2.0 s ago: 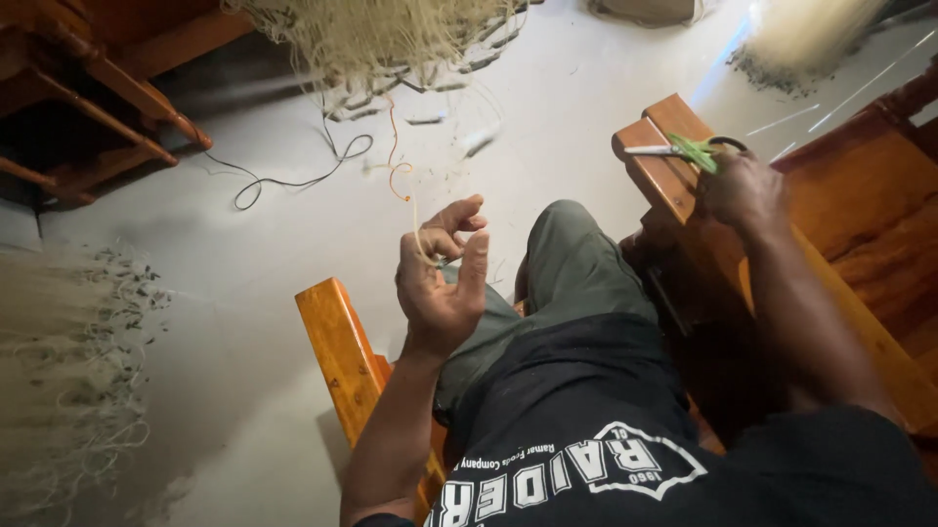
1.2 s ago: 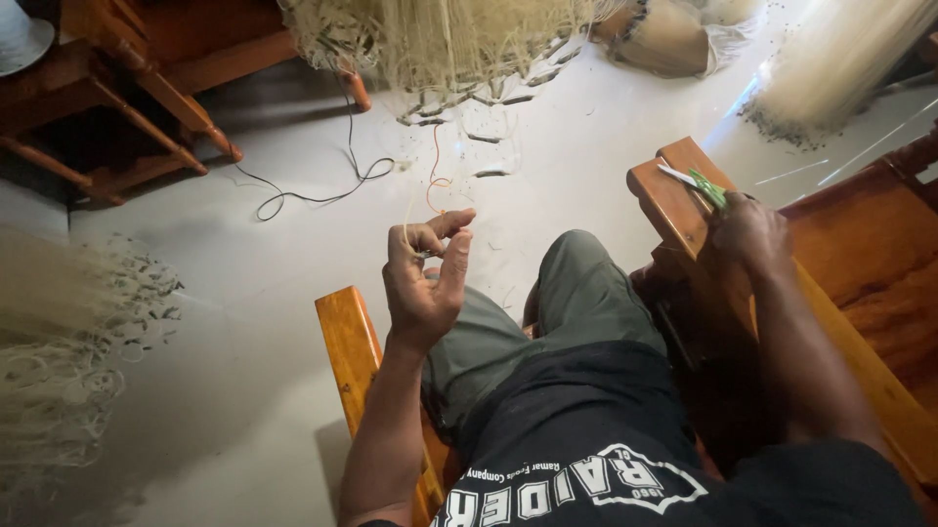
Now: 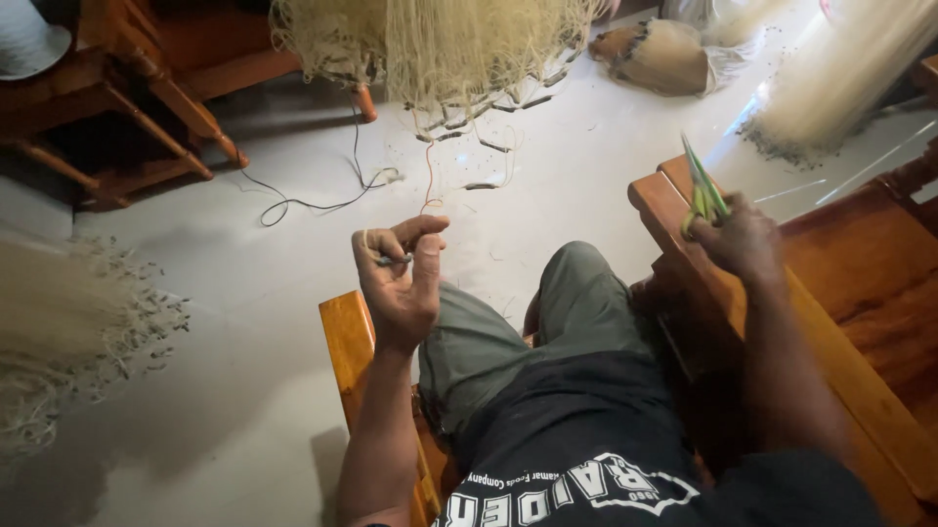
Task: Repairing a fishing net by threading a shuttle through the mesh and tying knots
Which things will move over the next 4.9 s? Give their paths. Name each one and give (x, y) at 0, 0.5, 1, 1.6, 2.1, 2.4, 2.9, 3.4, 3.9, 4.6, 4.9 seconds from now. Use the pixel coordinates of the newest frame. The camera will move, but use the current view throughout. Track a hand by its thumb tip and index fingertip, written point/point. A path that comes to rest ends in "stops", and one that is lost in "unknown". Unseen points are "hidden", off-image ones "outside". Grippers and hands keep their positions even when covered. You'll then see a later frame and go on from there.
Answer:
green-handled scissors: (701, 193) (553, 190) (530, 189) (517, 196) (530, 187) (589, 201) (553, 166) (637, 178) (610, 170) (630, 167) (635, 165)
green netting shuttle: (708, 187) (567, 199) (541, 194) (530, 206) (530, 213) (615, 203) (558, 157) (658, 184) (624, 169) (648, 167) (652, 163)
fishing net with weighted line: (440, 56) (436, 67) (442, 66) (452, 70) (468, 62) (466, 64) (474, 52) (467, 47) (480, 58) (487, 67) (481, 77)
left hand: (428, 242)/(400, 257) (448, 243)/(408, 262) (446, 243)/(406, 265) (445, 247)/(408, 265) (400, 244)/(420, 269) (368, 208)/(399, 233) (407, 214)/(442, 232) (308, 142)/(314, 125) (286, 211)/(307, 187) (329, 219)/(316, 215) (328, 236)/(315, 233)
right hand: (691, 224)/(717, 211) (576, 191)/(564, 162) (557, 182)/(540, 155) (546, 194)/(527, 166) (482, 235)/(491, 196) (522, 214)/(545, 185) (495, 190)/(507, 185) (557, 189)/(586, 177) (545, 172)/(569, 168) (575, 163)/(595, 164) (574, 165)/(597, 163)

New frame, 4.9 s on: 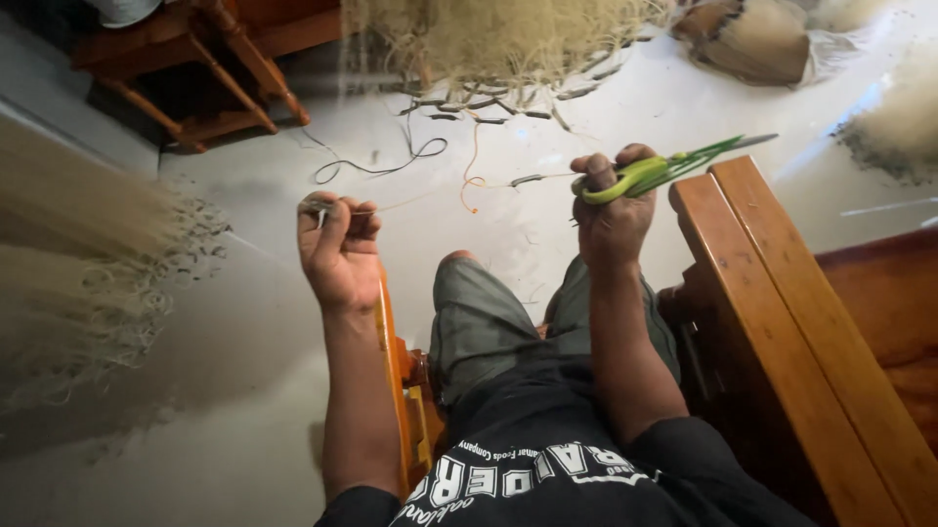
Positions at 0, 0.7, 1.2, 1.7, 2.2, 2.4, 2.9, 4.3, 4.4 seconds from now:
green-handled scissors: (663, 164) (657, 167) (659, 166) (600, 163) (681, 218) (717, 213) (638, 173) (599, 188) (614, 185)
green netting shuttle: (686, 162) (681, 167) (687, 163) (611, 166) (708, 246) (739, 242) (648, 179) (610, 200) (631, 193)
fishing net with weighted line: (506, 53) (488, 44) (484, 43) (490, 40) (500, 33) (503, 27) (498, 51) (469, 61) (468, 64)
left hand: (339, 204)/(328, 199) (337, 217)/(314, 205) (375, 231)/(350, 215) (507, 197)/(480, 201) (464, 138)/(560, 135) (439, 102)/(476, 81) (331, 179)/(342, 165) (252, 228)/(252, 218) (271, 231)/(257, 218)
right hand: (598, 157)/(625, 157) (592, 161)/(620, 159) (599, 155)/(624, 158) (546, 183)/(556, 175) (580, 210)/(623, 199) (617, 194)/(649, 181) (568, 167)/(599, 161) (516, 199)/(551, 174) (531, 190)/(567, 168)

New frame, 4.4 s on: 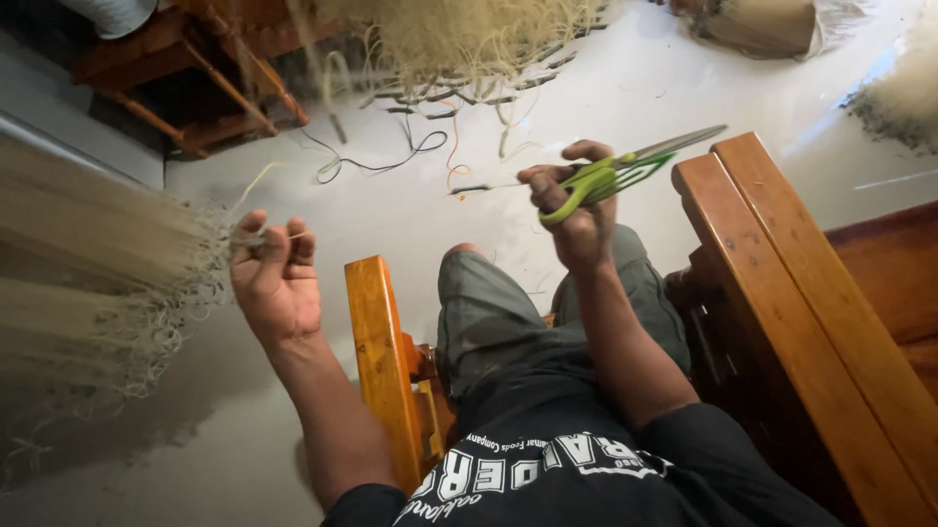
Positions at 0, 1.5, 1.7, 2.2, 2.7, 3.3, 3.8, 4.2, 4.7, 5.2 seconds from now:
green-handled scissors: (616, 167) (716, 262) (779, 195) (684, 150) (608, 159) (656, 250) (775, 162) (722, 141) (633, 154) (530, 170)
green netting shuttle: (633, 174) (729, 313) (821, 217) (697, 153) (612, 156) (693, 296) (816, 165) (746, 146) (647, 141) (555, 167)
fishing net with weighted line: (462, 51) outside outside (469, 13) (468, 19) outside outside (493, 10) (478, 23) (470, 29)
left hand: (274, 231)/(259, 219) (407, 77)/(429, 63) (321, 103)/(321, 90) (230, 205)/(208, 173) (356, 200)/(350, 164) (398, 79)/(462, 40) (308, 127)/(317, 105) (237, 189)/(243, 150) (311, 207)/(253, 166) (376, 244)/(330, 190)
right hand: (531, 177)/(567, 153) (580, 197)/(599, 197) (686, 150)/(707, 164) (614, 136)/(644, 137) (554, 178)/(576, 164) (568, 236)/(577, 254) (717, 127)/(758, 141) (648, 144)/(685, 139) (581, 159)/(611, 152) (457, 189)/(493, 176)

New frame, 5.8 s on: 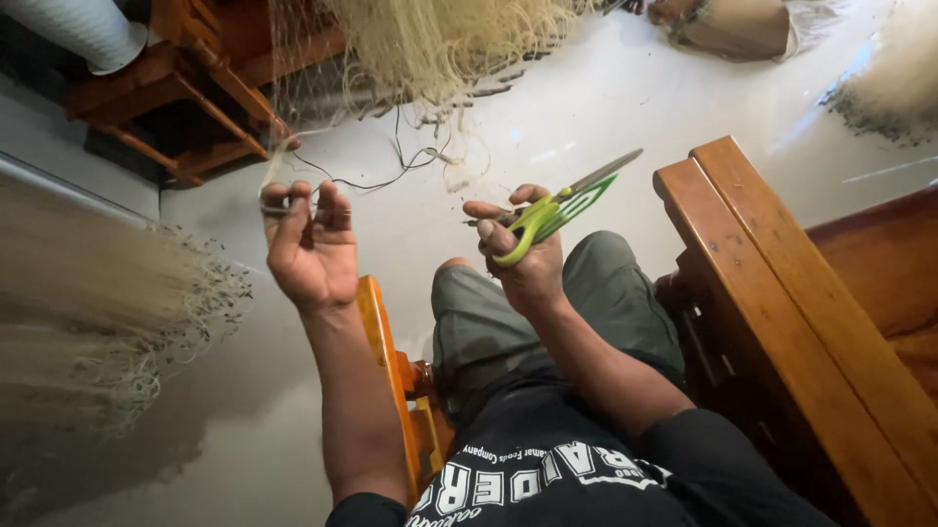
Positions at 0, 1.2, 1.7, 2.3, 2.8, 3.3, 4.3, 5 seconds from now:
green-handled scissors: (551, 205) (571, 201) (738, 198) (697, 153) (733, 157) (769, 162) (912, 270) (710, 73)
green netting shuttle: (575, 206) (597, 209) (794, 226) (729, 156) (765, 165) (817, 163) outside (736, 54)
fishing net with weighted line: (440, 53) (451, 40) (428, 36) (436, 44) (451, 43) (458, 43) (436, 17) (443, 42)
left hand: (299, 201)/(283, 192) (437, 234)/(433, 221) (372, 134)/(346, 116) (287, 207)/(292, 201) (319, 198)/(308, 189) (402, 220)/(398, 205) (408, 53)/(418, 27) (312, 218)/(316, 188)
right hand: (479, 227)/(515, 202) (485, 211)/(518, 193) (639, 175)/(685, 176) (623, 147)/(654, 143) (653, 145)/(691, 143) (690, 130)/(735, 140) (771, 211)/(905, 216) (645, 75)/(680, 69)

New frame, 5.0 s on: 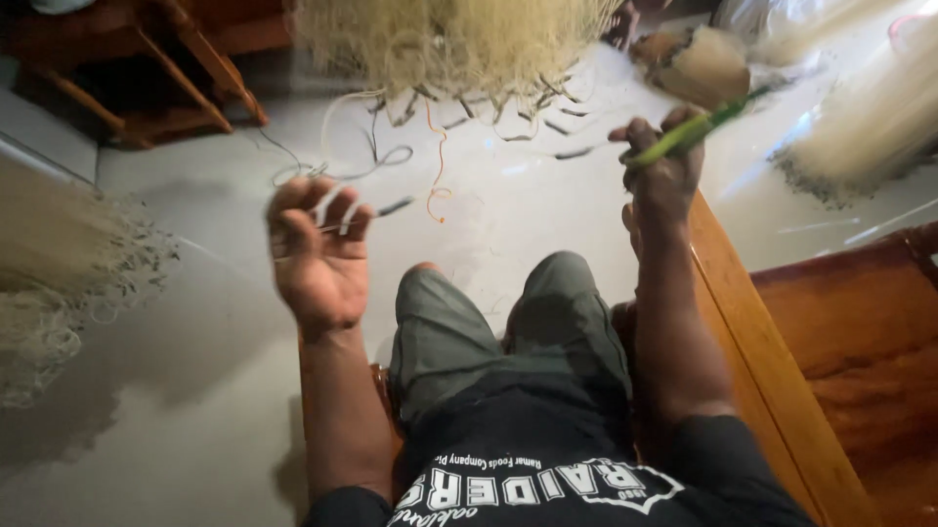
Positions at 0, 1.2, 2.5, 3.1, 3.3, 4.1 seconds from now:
green-handled scissors: (696, 127) (797, 109) (697, 127) (717, 148) (700, 165) (712, 141)
green netting shuttle: (721, 114) (826, 106) (712, 116) (740, 164) (719, 184) (731, 149)
fishing net with weighted line: (451, 56) (534, 25) (525, 40) (503, 41) (515, 44) (554, 35)
left hand: (290, 215)/(298, 184) (483, 172)/(474, 165) (459, 229)/(409, 176) (402, 242)/(340, 192) (410, 227)/(364, 189) (553, 210)/(538, 204)
right hand: (637, 119)/(669, 119) (702, 124)/(744, 109) (634, 146)/(660, 117) (624, 197)/(651, 143) (612, 219)/(635, 167) (630, 164)/(648, 142)

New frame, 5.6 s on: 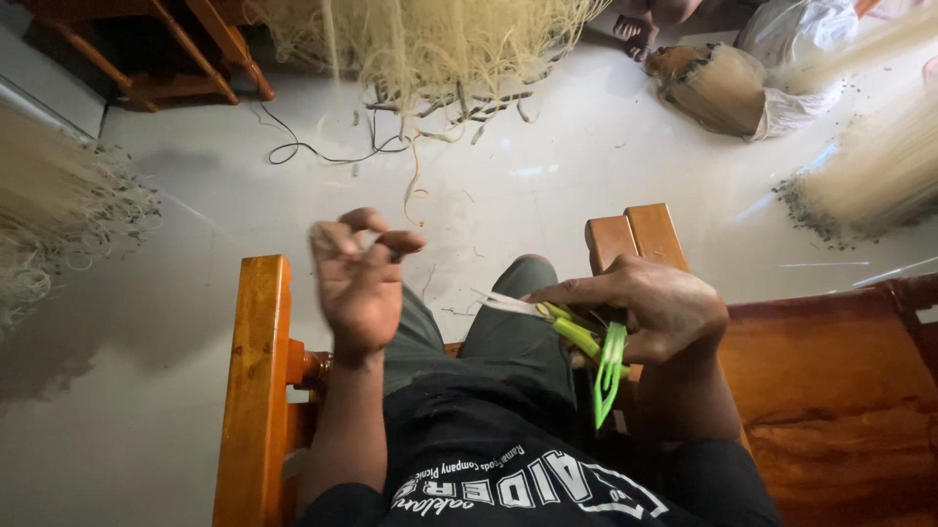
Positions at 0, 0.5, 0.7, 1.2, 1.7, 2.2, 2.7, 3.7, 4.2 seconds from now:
green-handled scissors: (557, 319) (539, 294) (525, 291) (519, 284) (518, 283) (517, 270) (643, 236) (660, 291) (660, 291)
green netting shuttle: (608, 369) (590, 344) (572, 339) (560, 321) (560, 320) (546, 318) (641, 228) (587, 240) (622, 212)
fishing net with weighted line: (432, 53) (431, 61) (436, 62) (468, 64) (478, 71) (467, 74) (424, 61) (433, 42) (475, 42)
left hand: (376, 259)/(345, 254) (439, 234)/(392, 241) (430, 231)/(396, 239) (431, 235)/(404, 240) (437, 238)/(410, 245) (425, 235)/(400, 237) (478, 213)/(478, 210) (540, 280)/(511, 223) (536, 269)/(503, 239)
right hand: (573, 360)/(534, 307) (560, 342)/(529, 300) (549, 335)/(521, 297) (537, 327)/(509, 293) (537, 325)/(507, 290) (543, 312)/(511, 271) (665, 258)/(658, 239) (596, 246)/(574, 238) (613, 222)/(595, 211)

